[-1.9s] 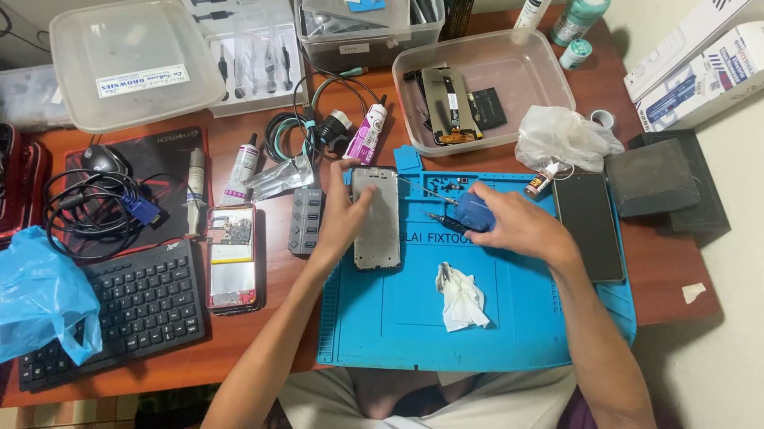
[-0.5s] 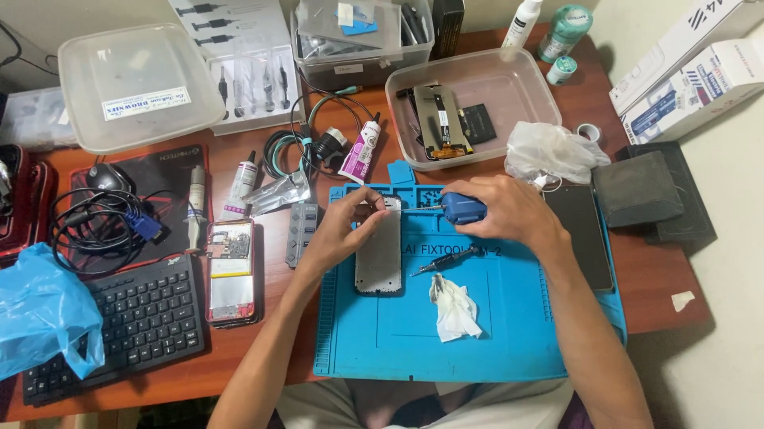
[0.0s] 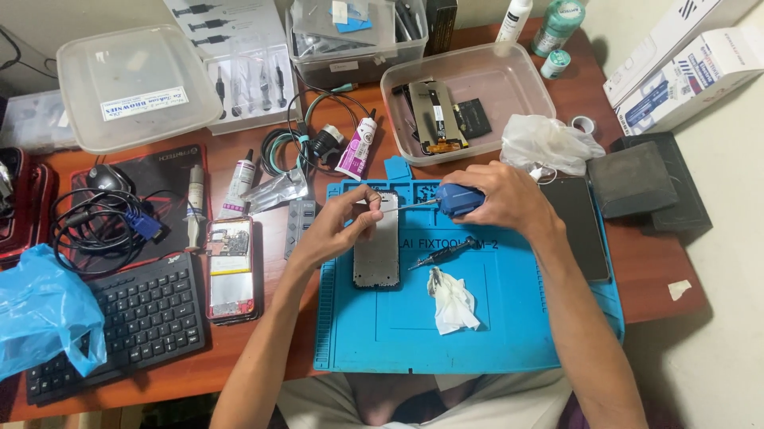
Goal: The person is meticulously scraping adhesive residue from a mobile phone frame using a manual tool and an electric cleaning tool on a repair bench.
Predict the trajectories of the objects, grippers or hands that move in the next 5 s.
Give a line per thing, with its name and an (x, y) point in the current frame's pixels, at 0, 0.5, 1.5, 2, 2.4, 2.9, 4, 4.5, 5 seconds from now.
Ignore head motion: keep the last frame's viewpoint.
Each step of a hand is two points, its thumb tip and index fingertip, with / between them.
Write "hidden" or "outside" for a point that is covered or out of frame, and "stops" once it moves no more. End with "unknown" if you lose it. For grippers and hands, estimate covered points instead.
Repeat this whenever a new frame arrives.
blue electric glue remover tool: (461, 199) (460, 197) (456, 198) (463, 196) (468, 195) (474, 196) (489, 175) (504, 170) (486, 175)
left hand: (382, 209)/(383, 216) (380, 215)/(380, 222) (375, 221)/(373, 219) (385, 218)/(382, 204) (386, 206)/(384, 202) (389, 221)/(390, 222) (380, 189)/(381, 192) (383, 192)/(400, 192) outside/(416, 421)
right hand: (450, 224)/(445, 185) (444, 221)/(444, 181) (446, 215)/(441, 181) (452, 217)/(450, 179) (453, 218)/(451, 178) (459, 208)/(456, 174) (469, 195)/(473, 157) (482, 191)/(490, 151) (471, 199)/(475, 153)

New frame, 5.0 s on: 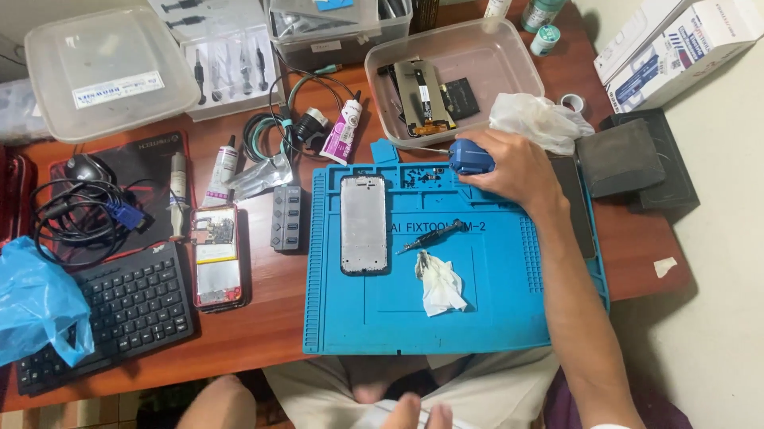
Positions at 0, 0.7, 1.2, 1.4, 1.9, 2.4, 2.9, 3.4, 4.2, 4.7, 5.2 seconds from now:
grey phone frame: (364, 224) (364, 224) (363, 220) (346, 199) (360, 203) (335, 195) (352, 215) (341, 209) (316, 202) (305, 200) (306, 201)
blue electric glue remover tool: (472, 158) (464, 160) (465, 160) (462, 163) (489, 140) (463, 152) (412, 174) (435, 168) (450, 180) (447, 184) (446, 185)
left hand: (397, 411)/(407, 403) (413, 211)/(384, 169) (382, 200)/(355, 167) (358, 167)/(344, 151) (387, 203)/(387, 172) (354, 185)/(343, 153) (363, 186)/(388, 179) (326, 159)/(376, 169) (296, 149)/(355, 159) (308, 150)/(357, 171) (311, 152)/(354, 170)
right hand: (456, 183)/(461, 136) (444, 184)/(452, 144) (445, 184)/(453, 143) (445, 187)/(450, 145) (464, 157)/(482, 119) (441, 163)/(455, 138) (382, 189)/(394, 166) (404, 174)/(415, 161) (436, 195)/(443, 168) (428, 202)/(432, 168) (429, 206)/(433, 172)

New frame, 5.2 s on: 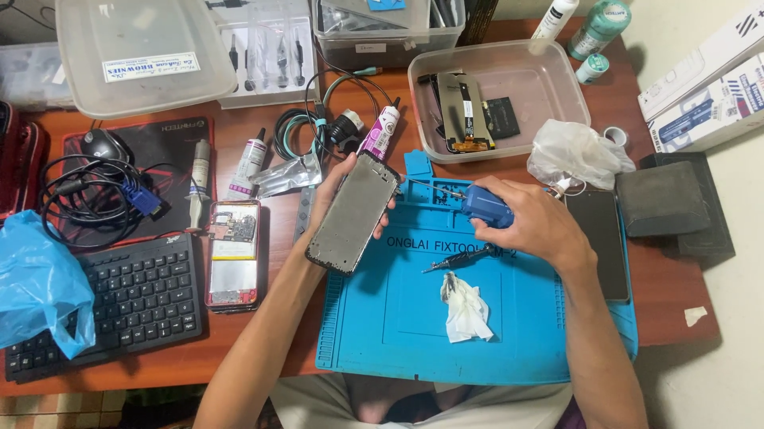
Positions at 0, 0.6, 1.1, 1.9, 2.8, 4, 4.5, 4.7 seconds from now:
right hand: (469, 227)/(475, 191) (466, 231)/(474, 191) (466, 232)/(473, 191) (470, 229)/(476, 191) (463, 234)/(469, 195) (484, 178)/(470, 181) stops

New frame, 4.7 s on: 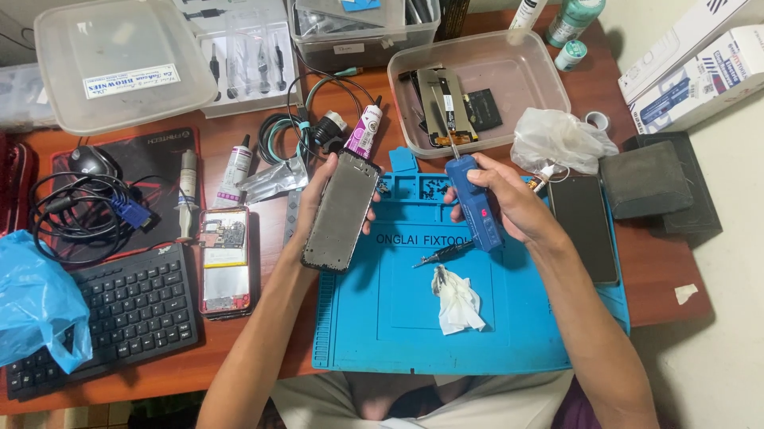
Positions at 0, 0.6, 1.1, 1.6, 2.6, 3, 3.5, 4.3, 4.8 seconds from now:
grey phone frame: (341, 211) (344, 201) (345, 202) (345, 203) (344, 202) (344, 203) (345, 204) (349, 204) (365, 212)
blue electric glue remover tool: (475, 203) (471, 189) (465, 198) (463, 198) (464, 197) (462, 200) (460, 206) (472, 192) (481, 192)
left hand: (329, 153)/(378, 173) (316, 149)/(375, 167) (321, 149)/(375, 170) (328, 149)/(378, 171) (326, 146)/(382, 170) (329, 150)/(380, 172) (332, 149)/(378, 170) (320, 152)/(376, 167) (314, 169)/(387, 168)
right hand: (466, 172)/(451, 174) (455, 202)/(457, 175) (444, 214)/(452, 179) (443, 218)/(452, 182) (443, 216)/(453, 178) (443, 222)/(453, 183) (442, 226)/(450, 187) (450, 214)/(461, 177) (462, 207)/(471, 172)

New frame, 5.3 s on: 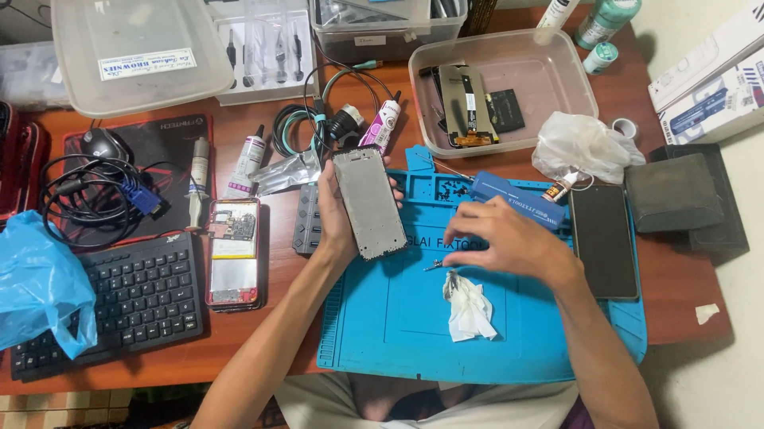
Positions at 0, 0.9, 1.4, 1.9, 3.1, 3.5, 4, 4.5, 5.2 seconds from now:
grey phone frame: (369, 203) (372, 195) (369, 195) (372, 198) (370, 200) (376, 204) (350, 186) (358, 192) (365, 189)
blue electric glue remover tool: (517, 200) (517, 200) (517, 200) (517, 200) (517, 200) (517, 200) (517, 200) (494, 199) (494, 192)
black precision screwdriver: (444, 262) (450, 196) (449, 214) (446, 226) (437, 233) (450, 215) (430, 213) (396, 233) (396, 233)
left hand: (322, 162)/(388, 157) (384, 190)/(385, 183) (387, 186)/(385, 186) (390, 191)/(379, 191) (398, 185)/(382, 185) (399, 194)/(395, 179) (350, 172)/(382, 149) (321, 160)/(384, 156) (335, 156)/(392, 163)
right hand: (447, 261)/(453, 242) (439, 199)/(436, 176) (431, 210)/(442, 200) (424, 216)/(433, 210) (417, 224)/(424, 223) (431, 209)/(436, 204) (415, 225)/(414, 215) (458, 204)/(467, 177) (476, 211)/(485, 172)

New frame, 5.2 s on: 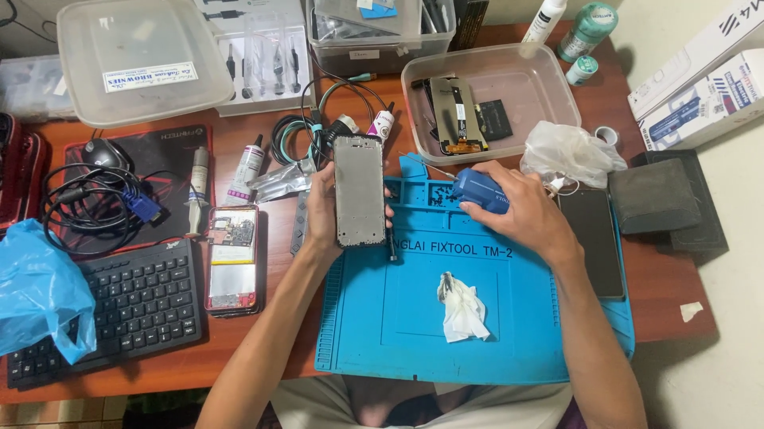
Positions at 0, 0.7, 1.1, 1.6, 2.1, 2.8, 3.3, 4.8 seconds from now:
blue electric glue remover tool: (482, 192) (476, 200) (477, 203) (475, 206) (476, 203) (475, 208) (472, 208) (477, 203)
left hand: (331, 158)/(385, 166) (342, 156)/(378, 180) stops
right hand: (465, 211)/(473, 174) (457, 217)/(468, 182) (456, 219)/(467, 185) (453, 223)/(465, 187) (454, 221)/(467, 186) (452, 226)/(464, 191) (450, 229)/(462, 192) (454, 221)/(467, 185)

